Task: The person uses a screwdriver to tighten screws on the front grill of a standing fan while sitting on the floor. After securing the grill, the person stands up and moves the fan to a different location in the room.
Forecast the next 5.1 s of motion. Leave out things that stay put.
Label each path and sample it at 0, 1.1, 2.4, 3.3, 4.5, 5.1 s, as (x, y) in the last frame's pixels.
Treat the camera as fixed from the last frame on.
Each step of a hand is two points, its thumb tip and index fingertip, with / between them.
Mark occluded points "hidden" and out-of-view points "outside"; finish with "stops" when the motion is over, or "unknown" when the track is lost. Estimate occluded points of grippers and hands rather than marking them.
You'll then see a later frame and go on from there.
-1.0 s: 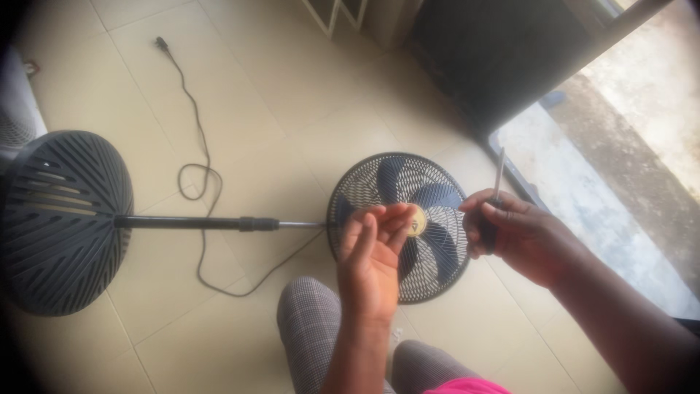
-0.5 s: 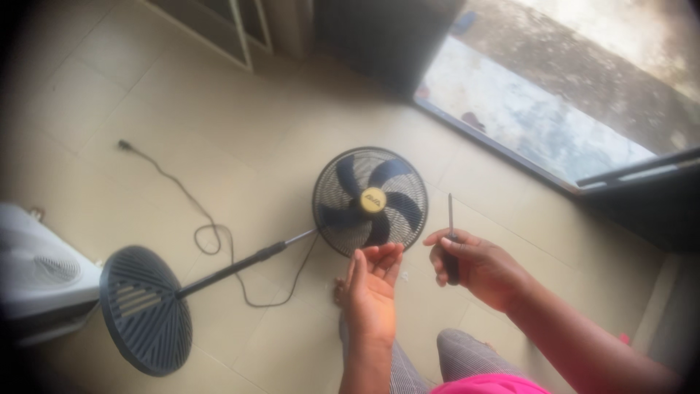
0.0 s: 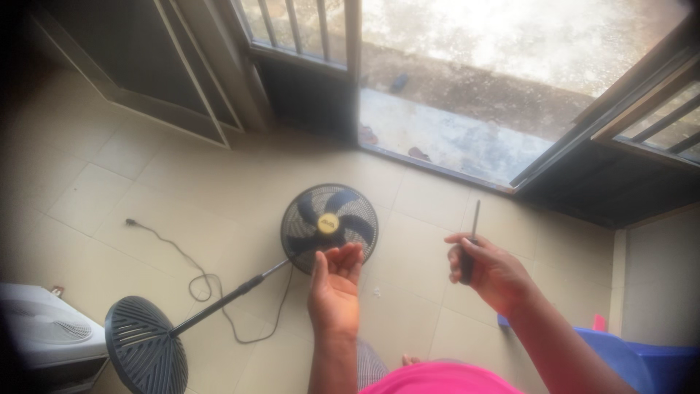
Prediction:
black standing fan: (273, 269) (273, 269) (273, 269) (273, 269) (273, 269) (276, 284)
black-handled screwdriver: (471, 244) outside (613, 384) hidden hidden hidden
left hand: (318, 254)/(337, 252) (552, 336)/(572, 357) (592, 363)/(603, 372) outside (194, 283)/(209, 278) (205, 281)/(216, 276)
right hand: (465, 240)/(448, 243) outside (586, 379)/(600, 380) (414, 332)/(409, 328) (281, 274)/(284, 282) (299, 267)/(297, 273)

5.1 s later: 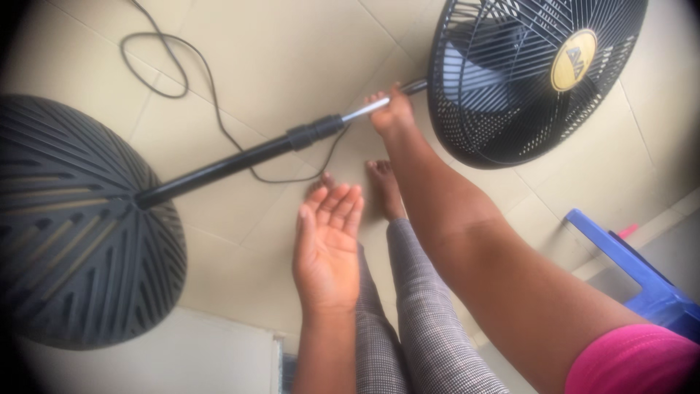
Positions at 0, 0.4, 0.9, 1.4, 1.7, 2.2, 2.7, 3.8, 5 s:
black standing fan: (355, 115) (390, 136) (510, 179) outside outside hidden hidden outside outside
left hand: (302, 211)/(326, 190) (328, 250)/(352, 222) outside unknown
right hand: (401, 84)/(386, 90) (438, 89)/(429, 104) (579, 100)/(567, 128) outside outside unknown

